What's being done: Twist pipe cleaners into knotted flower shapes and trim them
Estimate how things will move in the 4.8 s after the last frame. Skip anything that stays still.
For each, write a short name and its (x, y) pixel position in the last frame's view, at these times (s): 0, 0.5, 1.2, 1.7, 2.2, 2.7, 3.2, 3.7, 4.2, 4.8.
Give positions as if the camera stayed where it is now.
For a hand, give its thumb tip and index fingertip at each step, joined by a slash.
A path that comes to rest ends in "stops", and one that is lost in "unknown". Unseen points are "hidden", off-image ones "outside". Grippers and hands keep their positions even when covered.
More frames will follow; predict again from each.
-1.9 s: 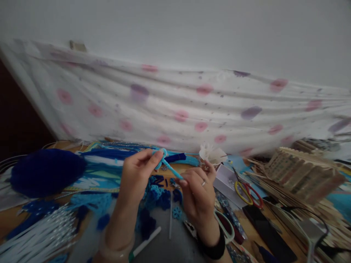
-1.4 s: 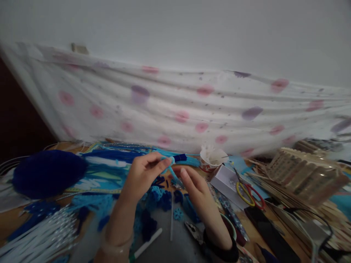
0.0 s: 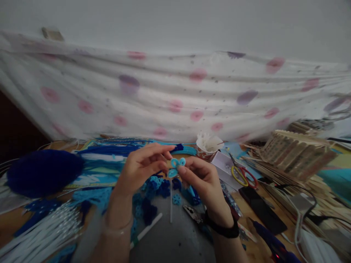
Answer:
light blue pipe cleaner flower: (176, 167) (180, 161) (174, 172) (175, 186) (185, 156) (184, 160) (183, 158) (176, 164) (168, 169) (180, 159)
left hand: (172, 164)/(175, 152) (177, 161)/(180, 161) (182, 164)/(181, 170) (183, 174)/(181, 176) (183, 160)/(180, 148) (180, 159)/(184, 158) (178, 154)/(176, 151) (178, 179)/(186, 166) (176, 179)/(176, 174) (181, 155)/(180, 160)
right hand: (177, 166)/(179, 174) (180, 160)/(181, 170) (171, 171)/(175, 180) (173, 186)/(179, 191) (186, 160)/(187, 168) (188, 160)/(186, 165) (177, 163)/(176, 168) (174, 169)/(183, 186) (169, 176)/(179, 190) (178, 165)/(176, 167)

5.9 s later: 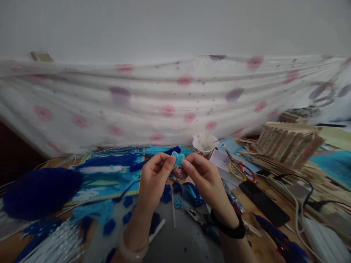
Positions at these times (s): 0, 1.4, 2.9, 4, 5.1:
light blue pipe cleaner flower: (178, 159) (178, 174) (184, 242) outside (180, 256)
left hand: (175, 155)/(175, 165) (180, 169)/(183, 177) (173, 233)/(162, 255) outside outside
right hand: (181, 161)/(183, 173) (187, 159)/(187, 163) (199, 230)/(184, 223) outside (182, 256)/(184, 256)

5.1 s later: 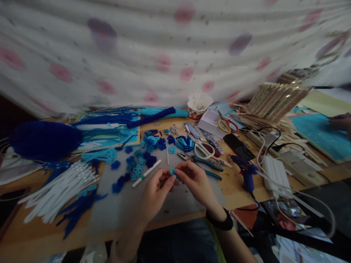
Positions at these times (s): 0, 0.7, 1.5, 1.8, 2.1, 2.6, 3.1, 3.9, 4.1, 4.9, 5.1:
light blue pipe cleaner flower: (172, 172) (173, 177) (173, 175) (173, 176) (171, 173) (174, 177) (180, 177) (164, 159) (163, 159) (168, 169) (165, 166)
white-handled scissors: (201, 147) (201, 147) (201, 147) (201, 147) (201, 147) (201, 147) (201, 147) (204, 145) (194, 152) (185, 161) (183, 162)
left hand: (174, 175)/(175, 178) (172, 175)/(175, 181) (175, 174)/(174, 179) (174, 175)/(173, 181) (174, 174)/(172, 180) (176, 177)/(175, 183) (178, 176)/(177, 182) (164, 159)/(162, 166) (163, 158)/(162, 164) (171, 171)/(169, 171) (166, 164)/(166, 165)
right hand: (174, 171)/(175, 172) (176, 175)/(177, 179) (177, 177)/(179, 172) (179, 175)/(185, 174) (175, 178)/(176, 181) (179, 176)/(179, 184) (185, 171)/(184, 177) (201, 152)/(202, 146) (193, 158)/(187, 153) (172, 166)/(178, 161) (169, 162)/(178, 159)

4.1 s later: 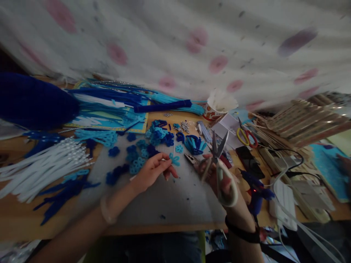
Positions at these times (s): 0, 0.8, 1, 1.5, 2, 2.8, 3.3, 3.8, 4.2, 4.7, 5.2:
light blue pipe cleaner flower: (173, 160) (177, 174) (174, 169) stops
white-handled scissors: (218, 164) (201, 169) (198, 171) (192, 193) (191, 194) stops
left hand: (174, 160)/(170, 164) (182, 178)/(176, 175) (178, 169)/(174, 167) (175, 167)/(172, 164) (174, 167)/(170, 164) (173, 169)/(172, 166) stops
right hand: (216, 172)/(202, 159) (183, 172)/(190, 166) (181, 166)/(189, 163) (181, 197)/(184, 183) (178, 199)/(184, 188) (179, 200)/(183, 190) (178, 201)/(183, 186) (177, 203)/(183, 189) (179, 202)/(183, 189) (177, 201)/(183, 185) (176, 201)/(183, 188)

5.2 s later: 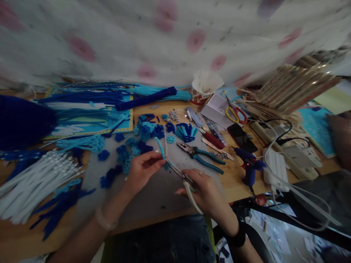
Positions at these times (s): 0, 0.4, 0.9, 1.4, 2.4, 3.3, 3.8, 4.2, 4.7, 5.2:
light blue pipe cleaner flower: (165, 162) (165, 162) (166, 163) (167, 163) (166, 166) (167, 165) (167, 166) (165, 159) (176, 169) (179, 172)
white-handled scissors: (185, 181) (185, 181) (185, 182) (189, 180) (187, 178) (183, 179) (180, 177) (179, 179) (210, 179) (208, 177)
left hand: (166, 161)/(162, 159) (167, 161)/(163, 159) (167, 161)/(163, 159) (166, 160)/(161, 158) (168, 164)/(162, 162) (168, 165)/(162, 158) (168, 164)/(158, 166) (167, 159)/(162, 155) (173, 168)/(167, 166) (178, 174)/(168, 178)
right hand: (173, 191)/(178, 177) (172, 190)/(178, 176) (172, 190)/(178, 179) (175, 188)/(180, 173) (180, 181)/(183, 168) (171, 183)/(174, 172) (168, 180)/(173, 170) (169, 186)/(171, 175) (186, 179)/(191, 165) (186, 176)/(193, 165)

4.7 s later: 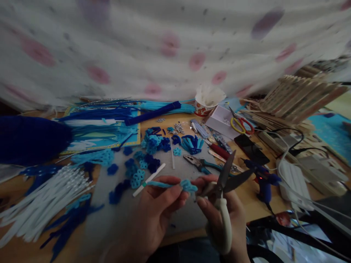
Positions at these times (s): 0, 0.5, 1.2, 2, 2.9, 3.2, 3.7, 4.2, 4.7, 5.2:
light blue pipe cleaner flower: (185, 186) (188, 188) (195, 213) (190, 208) (204, 216) (205, 218) (204, 220) (204, 221) (203, 212) (204, 211)
white-handled scissors: (220, 197) (218, 194) (216, 213) (230, 204) (211, 228) (211, 228) (218, 232) (217, 232) (212, 230) (211, 229)
left hand: (182, 185)/(175, 182) (187, 190)/(176, 194) (196, 202)/(196, 209) (189, 208)/(186, 204) (198, 211)/(198, 217) (196, 211)/(197, 218) (197, 215)/(198, 216) (196, 214)/(197, 219) (196, 207)/(198, 211) (196, 208)/(198, 212)
right hand: (196, 196)/(200, 181) (195, 192)/(202, 181) (195, 220)/(202, 201) (208, 202)/(208, 190) (192, 234)/(197, 227) (192, 232)/(203, 234) (203, 247)/(197, 226) (200, 241)/(198, 232) (194, 242)/(202, 238) (192, 237)/(202, 237)

